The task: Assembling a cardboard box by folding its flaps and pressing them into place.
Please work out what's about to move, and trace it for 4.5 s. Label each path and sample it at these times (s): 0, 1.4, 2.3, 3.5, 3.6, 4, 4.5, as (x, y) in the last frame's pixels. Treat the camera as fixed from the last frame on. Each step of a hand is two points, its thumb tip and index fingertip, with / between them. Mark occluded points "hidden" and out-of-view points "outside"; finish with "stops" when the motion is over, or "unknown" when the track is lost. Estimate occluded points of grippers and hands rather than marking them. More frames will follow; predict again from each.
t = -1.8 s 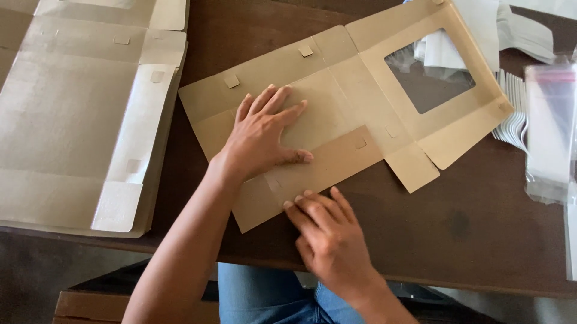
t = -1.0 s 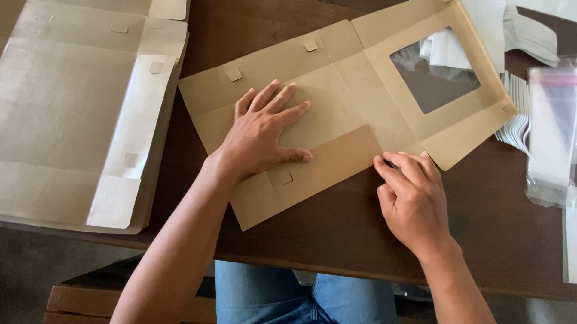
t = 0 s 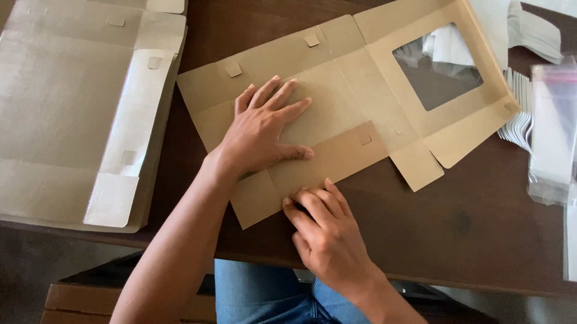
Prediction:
right hand: (302, 222)/(285, 204) (371, 183)/(359, 169) (311, 222)/(282, 198) (374, 185)/(361, 166) (359, 192)/(347, 173) (317, 215)/(303, 194) (318, 214)/(299, 197)

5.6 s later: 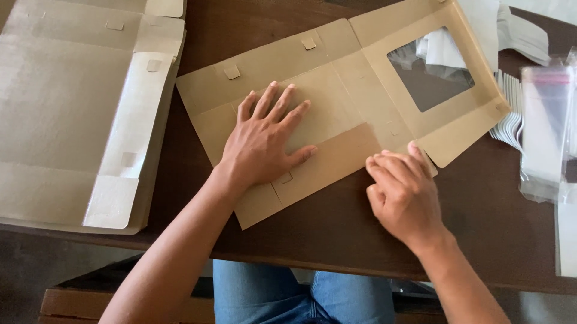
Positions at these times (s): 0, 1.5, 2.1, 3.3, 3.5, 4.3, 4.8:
right hand: (382, 177)/(367, 165) (349, 192)/(331, 180) (389, 171)/(368, 160) (356, 187)/(337, 176) (380, 173)/(362, 161) (299, 222)/(282, 206) (356, 200)/(350, 179)

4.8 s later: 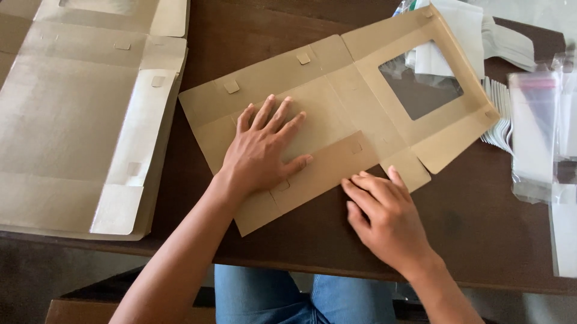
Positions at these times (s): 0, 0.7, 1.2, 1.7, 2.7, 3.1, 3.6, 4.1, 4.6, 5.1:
brown cardboard box blank with window: (333, 113) (350, 130) (348, 131) (350, 133) (340, 135) (280, 134) (280, 129) (280, 128) (275, 127) (275, 127)
left hand: (310, 158)/(302, 114) (307, 171)/(308, 127) (277, 132)/(279, 98) (225, 88)/(217, 89) (163, 43)/(158, 41) (104, 58)/(81, 27) (327, 242)/(312, 188) (316, 192)/(301, 197) (302, 181)/(305, 175) (296, 179)/(302, 178)
right hand: (351, 203)/(344, 183) (417, 217)/(410, 200) (409, 230)/(409, 201) (410, 228)/(410, 201) (382, 235)/(382, 210) (334, 231)/(335, 209) (361, 221)/(352, 189) (345, 204)/(347, 173) (338, 191)/(332, 176) (338, 206)/(323, 187)

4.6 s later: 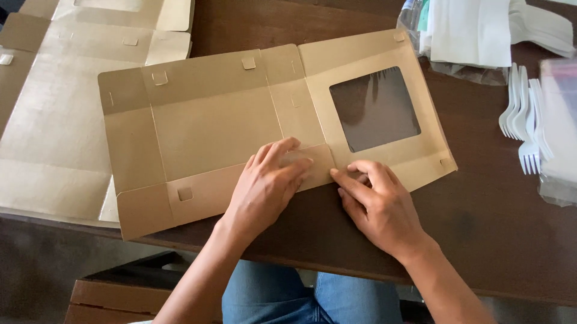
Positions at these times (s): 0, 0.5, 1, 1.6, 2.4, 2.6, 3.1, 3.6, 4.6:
right hand: (340, 188)/(333, 172) (339, 203)/(324, 184) (315, 208)/(300, 192) (352, 198)/(334, 182) (315, 209)/(299, 194) (319, 207)/(302, 192) (354, 195)/(336, 178) (326, 202)/(319, 184) (353, 197)/(339, 181)

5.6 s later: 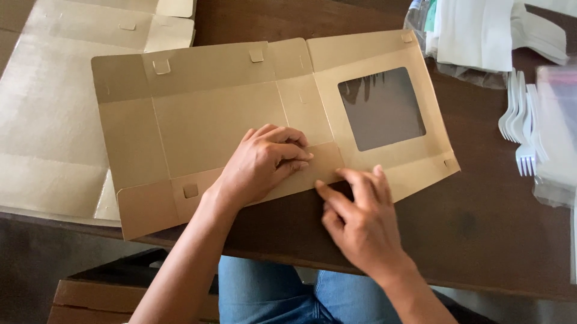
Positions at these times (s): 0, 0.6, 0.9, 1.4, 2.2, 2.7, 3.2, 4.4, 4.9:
right hand: (330, 206)/(319, 185) (348, 195)/(343, 180) (324, 203)/(319, 187) (325, 203)/(314, 187) (320, 201)/(315, 185) (325, 200)/(318, 184) (343, 193)/(341, 180) (351, 193)/(345, 178) (308, 203)/(306, 184)

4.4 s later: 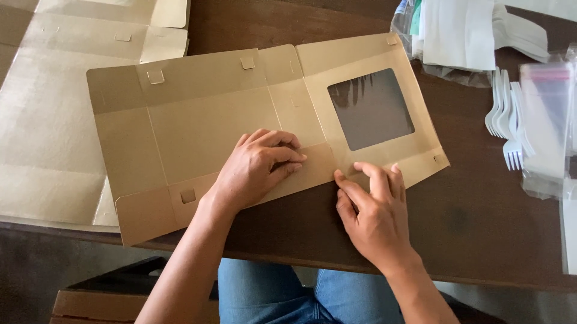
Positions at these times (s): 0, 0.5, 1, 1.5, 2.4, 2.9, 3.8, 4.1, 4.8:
brown cardboard box blank with window: (275, 120) (275, 121) (276, 120) (276, 121) (279, 121) (278, 124) (224, 116) (220, 115) (219, 113)
left hand: (300, 167)/(299, 164) (299, 164)/(303, 164) (299, 164)/(303, 164) (298, 170)/(299, 164) (304, 199)/(301, 163) (286, 197)/(290, 146) (280, 240)/(281, 187) (304, 222)/(293, 182) (306, 205)/(293, 184)
right hand: (344, 191)/(338, 177) (302, 203)/(300, 184) (330, 197)/(324, 181) (326, 196)/(325, 182) (355, 205)/(368, 175) (362, 207)/(369, 181) (312, 223)/(313, 196) (338, 202)/(336, 177) (389, 182)/(385, 161)

